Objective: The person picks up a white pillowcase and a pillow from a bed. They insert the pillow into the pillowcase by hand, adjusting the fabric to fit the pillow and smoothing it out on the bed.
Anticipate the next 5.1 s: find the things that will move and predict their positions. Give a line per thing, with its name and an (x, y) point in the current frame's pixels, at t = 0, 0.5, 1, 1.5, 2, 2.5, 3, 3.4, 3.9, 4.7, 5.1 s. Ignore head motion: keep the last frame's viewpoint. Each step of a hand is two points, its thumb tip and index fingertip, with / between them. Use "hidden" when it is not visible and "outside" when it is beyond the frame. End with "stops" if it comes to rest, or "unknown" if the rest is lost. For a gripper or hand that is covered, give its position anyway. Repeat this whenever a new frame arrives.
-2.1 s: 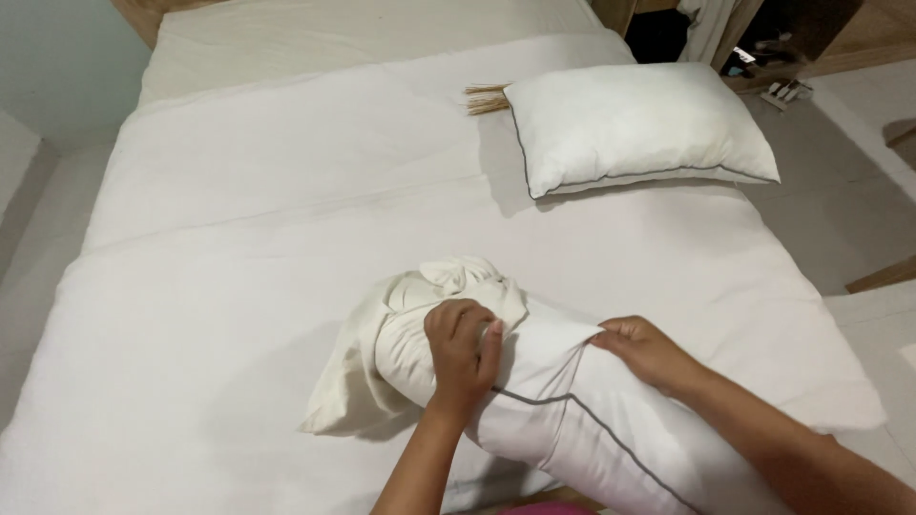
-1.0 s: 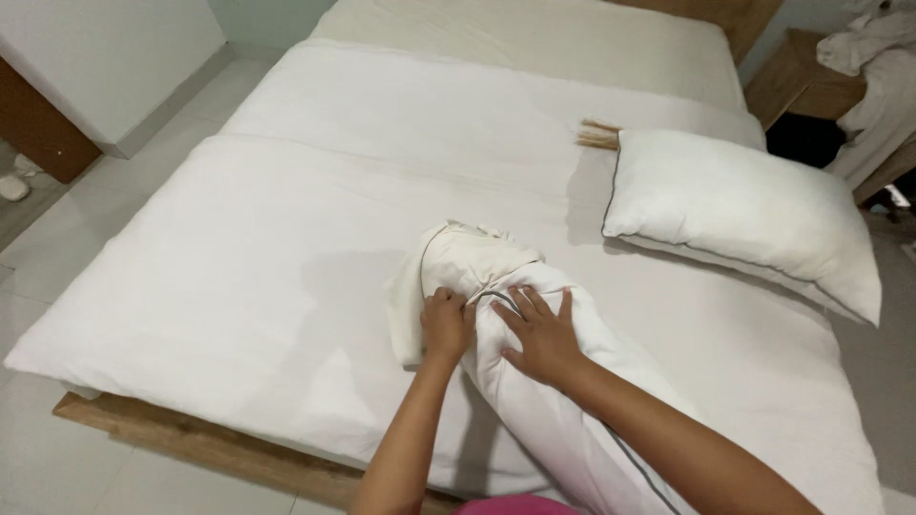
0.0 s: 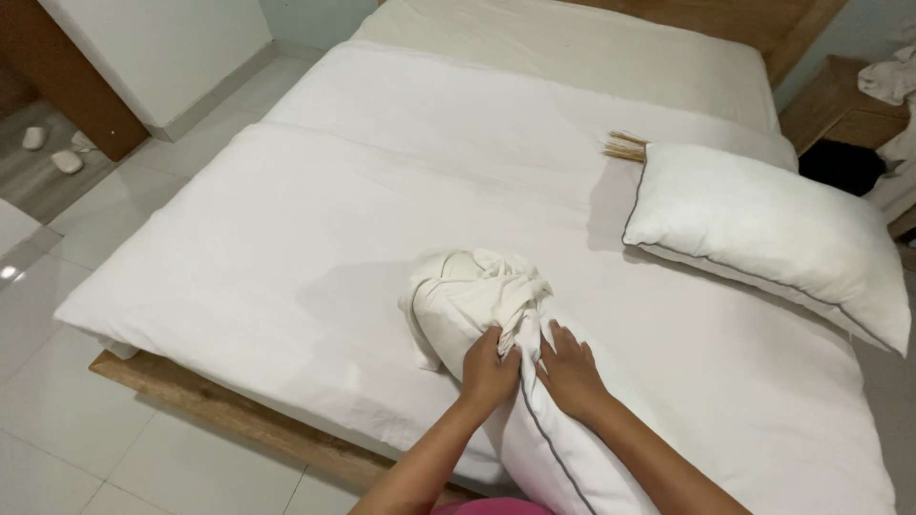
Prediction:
white pillow with gray piping: (561, 429) (518, 414) (499, 387) (506, 380) (510, 380) (514, 376) (529, 372) (531, 376) (538, 386) (532, 377) (517, 374)
cream pillowcase: (472, 298) (439, 319) (440, 307) (454, 291) (447, 303) (454, 310) (468, 305) (470, 302) (470, 309) (461, 301) (449, 307)
left hand: (517, 350)/(505, 337) (489, 385)/(484, 376) (379, 293)/(377, 283) (404, 266)/(396, 261) (408, 283)/(406, 289) (417, 310)/(414, 311) (421, 292)/(416, 290) (440, 295)/(436, 303) (455, 331)/(448, 331) (412, 284)/(408, 289) (402, 291)/(404, 298)
right hand: (538, 367)/(544, 339) (501, 353)/(507, 325) (478, 334)/(473, 330) (504, 355)/(507, 342) (451, 297)/(453, 275) (435, 259)/(427, 255) (472, 263)/(472, 258) (496, 271)/(485, 269) (496, 290)/(493, 289) (489, 292)/(486, 289) (451, 267)/(454, 263)

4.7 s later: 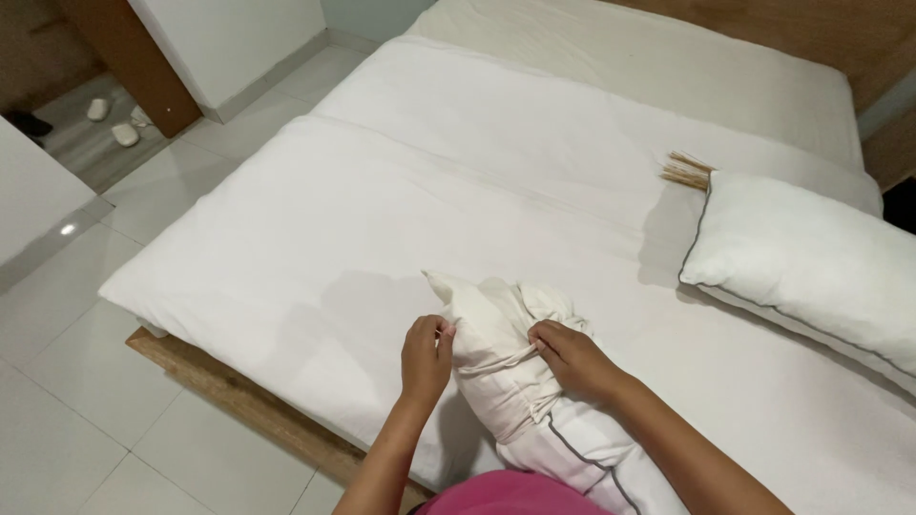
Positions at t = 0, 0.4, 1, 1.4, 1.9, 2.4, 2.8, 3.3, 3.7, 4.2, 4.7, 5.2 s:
white pillow with gray piping: (578, 446) (560, 437) (567, 440) (585, 455) (576, 451) (573, 474) (576, 482) (571, 488) (578, 487) outside outside outside
cream pillowcase: (504, 351) (489, 353) (495, 351) (516, 356) (489, 349) (510, 358) (483, 356) (476, 356) (486, 353) (536, 396) (539, 421) (485, 412)
left hand: (452, 327)/(448, 331) (440, 330)/(441, 337) (457, 351)/(457, 353) (479, 363)/(478, 358) (493, 408)/(490, 405) (482, 375)/(482, 379) (490, 414)/(484, 415) (449, 350)/(441, 328) (460, 314)/(448, 323) (506, 274)/(488, 293) (485, 286)/(469, 306) (499, 382)/(465, 375)
right hand: (535, 344)/(531, 340) (495, 314)/(498, 307) (514, 311)/(515, 313) (551, 360)/(557, 360) (515, 340)/(515, 339) (553, 384)/(553, 386) (522, 370)/(529, 369) (508, 431)/(505, 412) (484, 438)/(477, 423) outside outside (576, 429)/(590, 405)

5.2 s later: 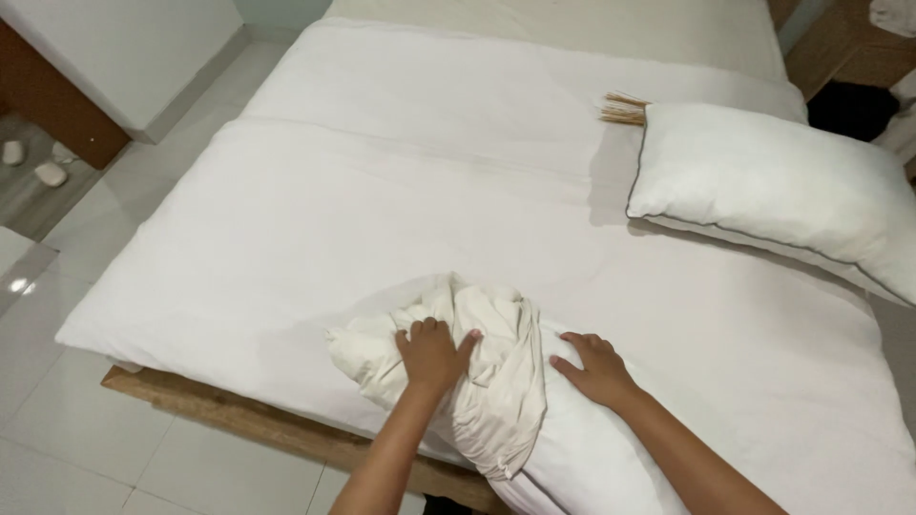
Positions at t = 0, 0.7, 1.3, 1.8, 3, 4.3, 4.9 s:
white pillow with gray piping: (594, 436) (603, 427) (578, 434) (621, 406) (528, 413) (538, 398) (531, 420)
cream pillowcase: (465, 365) (429, 396) (418, 402) (470, 319) (446, 334) (462, 345) (457, 346)
left hand: (474, 334)/(440, 335) (489, 340)/(486, 343) (507, 395)/(503, 400) (453, 327)/(449, 326) (407, 297)/(405, 304) (428, 329)/(413, 324) (416, 308)/(411, 313)
right hand: (554, 364)/(565, 339) (526, 419)/(531, 389) (550, 348)/(558, 364) (623, 329)/(613, 342) (495, 346)/(484, 318) (446, 308)/(439, 281) (464, 375)/(448, 331)

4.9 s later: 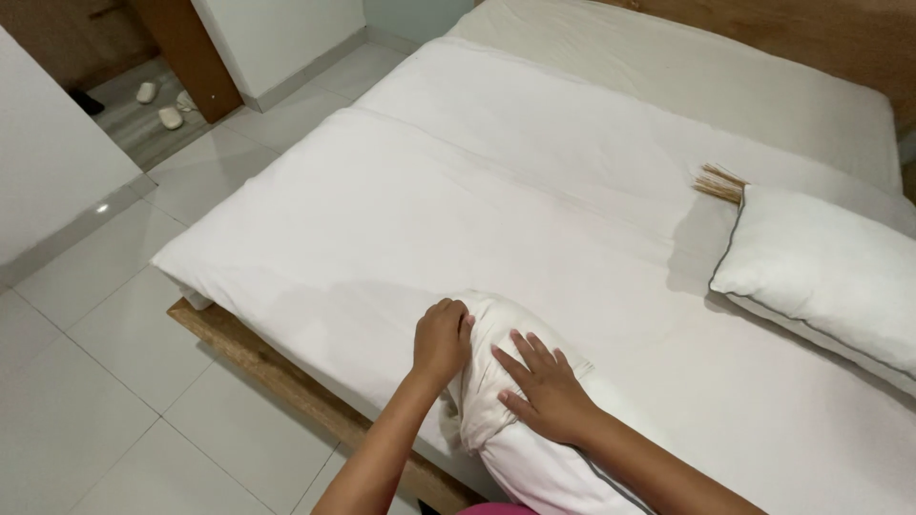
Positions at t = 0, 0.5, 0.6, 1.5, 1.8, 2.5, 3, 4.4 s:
left hand: (471, 317)/(465, 321) (484, 363)/(479, 367) (482, 363)/(477, 368) (490, 323)/(478, 321) (478, 313)/(468, 317) (504, 333)/(501, 335) (474, 305)/(479, 317) (499, 355)/(496, 329)
right hand: (502, 394)/(496, 348) (515, 348)/(507, 350) (520, 318)/(516, 324) (511, 336)/(511, 319) (516, 355)/(504, 329) (525, 319)/(521, 316) (511, 322)/(506, 315) (563, 349)/(566, 359)

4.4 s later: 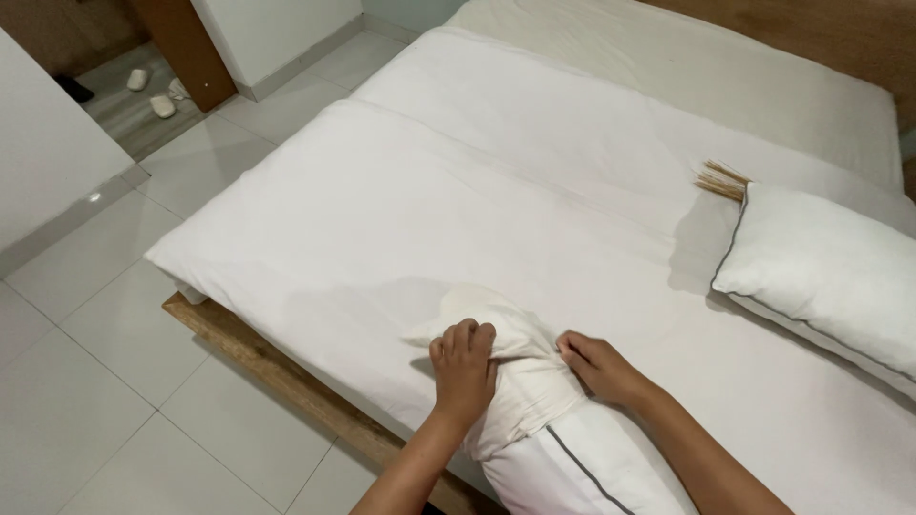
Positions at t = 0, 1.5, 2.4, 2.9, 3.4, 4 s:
white pillow with gray piping: (570, 465) (573, 479) (575, 499) (562, 498) (564, 478) (588, 454)
cream pillowcase: (508, 372) (517, 388) (530, 382) (506, 375) (507, 378) (535, 358)
left hand: (495, 358)/(492, 332) (495, 354)/(497, 358) (507, 378)/(507, 347) (503, 390)/(494, 388) (495, 383)/(490, 377) (501, 321)/(504, 323)
right hand: (559, 352)/(561, 362) (530, 323)/(531, 323) (588, 409)/(583, 413) (529, 393)/(530, 359) (552, 382)/(542, 370) (562, 374)/(571, 348)

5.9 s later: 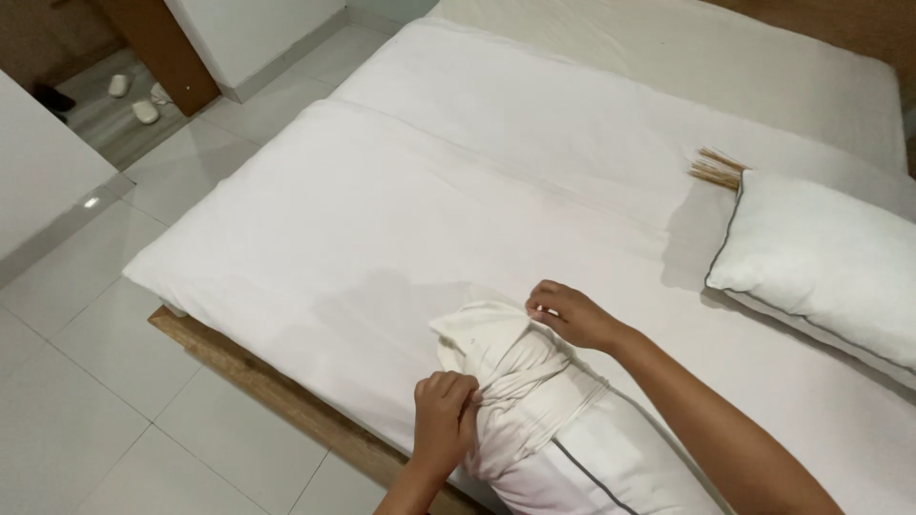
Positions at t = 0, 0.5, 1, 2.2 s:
cream pillowcase: (515, 383) (526, 372) (516, 368) (518, 333)
left hand: (478, 395)/(478, 392) (511, 389)/(504, 387) (487, 340)/(489, 326) (483, 334)/(484, 336)
right hand: (532, 321)/(532, 319) (568, 364)/(568, 357) (549, 362)/(550, 360) (528, 351)/(543, 293)

